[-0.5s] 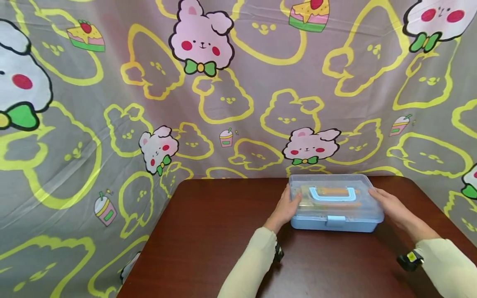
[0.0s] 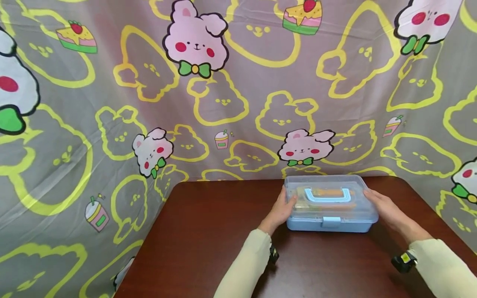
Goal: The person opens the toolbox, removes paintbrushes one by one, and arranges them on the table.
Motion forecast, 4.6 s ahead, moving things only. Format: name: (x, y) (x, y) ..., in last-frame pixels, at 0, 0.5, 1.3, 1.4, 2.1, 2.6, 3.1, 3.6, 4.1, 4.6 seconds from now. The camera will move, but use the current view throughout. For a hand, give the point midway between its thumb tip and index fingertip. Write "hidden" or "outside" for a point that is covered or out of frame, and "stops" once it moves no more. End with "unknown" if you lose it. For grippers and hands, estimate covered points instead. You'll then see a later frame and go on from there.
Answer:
blue toolbox with clear lid: (330, 204) (325, 207) (313, 213) (312, 214) (299, 219) (292, 224) (286, 229) (283, 233) stops
left hand: (290, 189) (285, 192) (272, 200) (270, 200) (258, 206) (251, 211) (245, 216) (241, 218) stops
right hand: (365, 190) (362, 193) (349, 202) (348, 203) (338, 206) (331, 210) (324, 215) (320, 219) stops

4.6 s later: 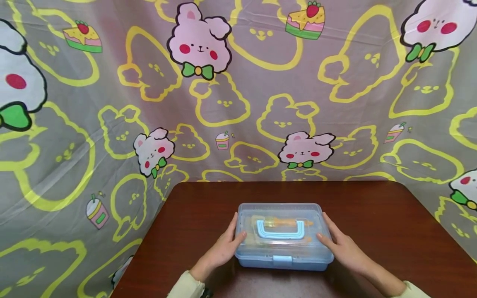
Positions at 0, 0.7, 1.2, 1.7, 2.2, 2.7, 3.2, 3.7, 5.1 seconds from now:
right hand: (320, 224) (322, 226) (320, 234) (306, 264) (294, 283) (291, 274) (287, 272) stops

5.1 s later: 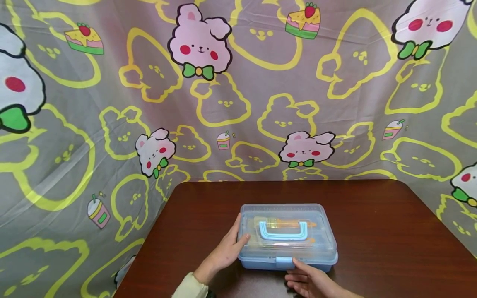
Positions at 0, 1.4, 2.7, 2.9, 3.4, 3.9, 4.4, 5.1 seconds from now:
right hand: (289, 270) (290, 271) (291, 277) (293, 277) (312, 278) (337, 266) (336, 243) (327, 241)

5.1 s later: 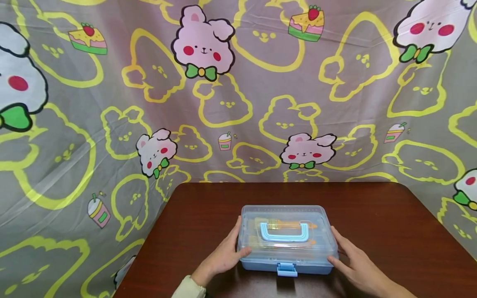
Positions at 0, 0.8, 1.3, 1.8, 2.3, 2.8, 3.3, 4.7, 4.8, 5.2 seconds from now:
blue toolbox with clear lid: (286, 239) (286, 239) (286, 239) (286, 239) (287, 239) (287, 237) (286, 235) (285, 231) stops
left hand: (245, 231) (246, 235) (247, 234) (246, 235) (246, 237) (250, 239) stops
right hand: (328, 243) (327, 244) (327, 244) (327, 249) (330, 248) (330, 237) (330, 226) (329, 195) (329, 193) (326, 190)

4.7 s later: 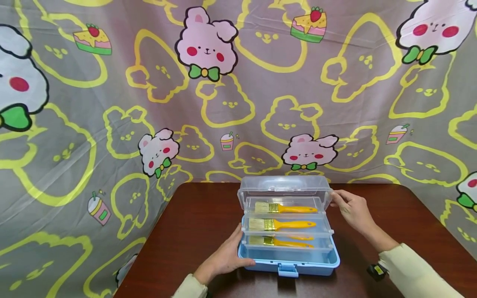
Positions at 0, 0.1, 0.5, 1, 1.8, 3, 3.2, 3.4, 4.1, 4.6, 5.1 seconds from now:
right hand: (331, 194) (331, 193) (327, 190) (324, 190) (321, 186) (316, 190) (317, 194) (317, 195) (318, 201) (328, 205) (326, 210)

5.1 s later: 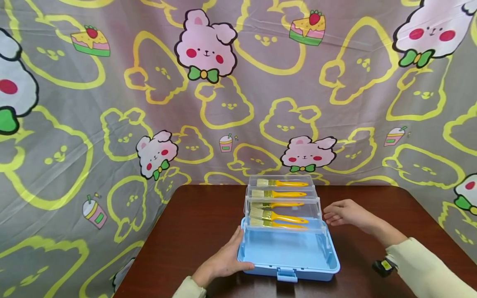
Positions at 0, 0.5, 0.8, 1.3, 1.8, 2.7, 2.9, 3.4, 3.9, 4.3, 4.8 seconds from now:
right hand: (325, 211) (310, 212) (307, 213) (302, 211) (302, 213) (305, 205) (301, 205) (292, 211) (283, 220) (282, 222) (288, 219)

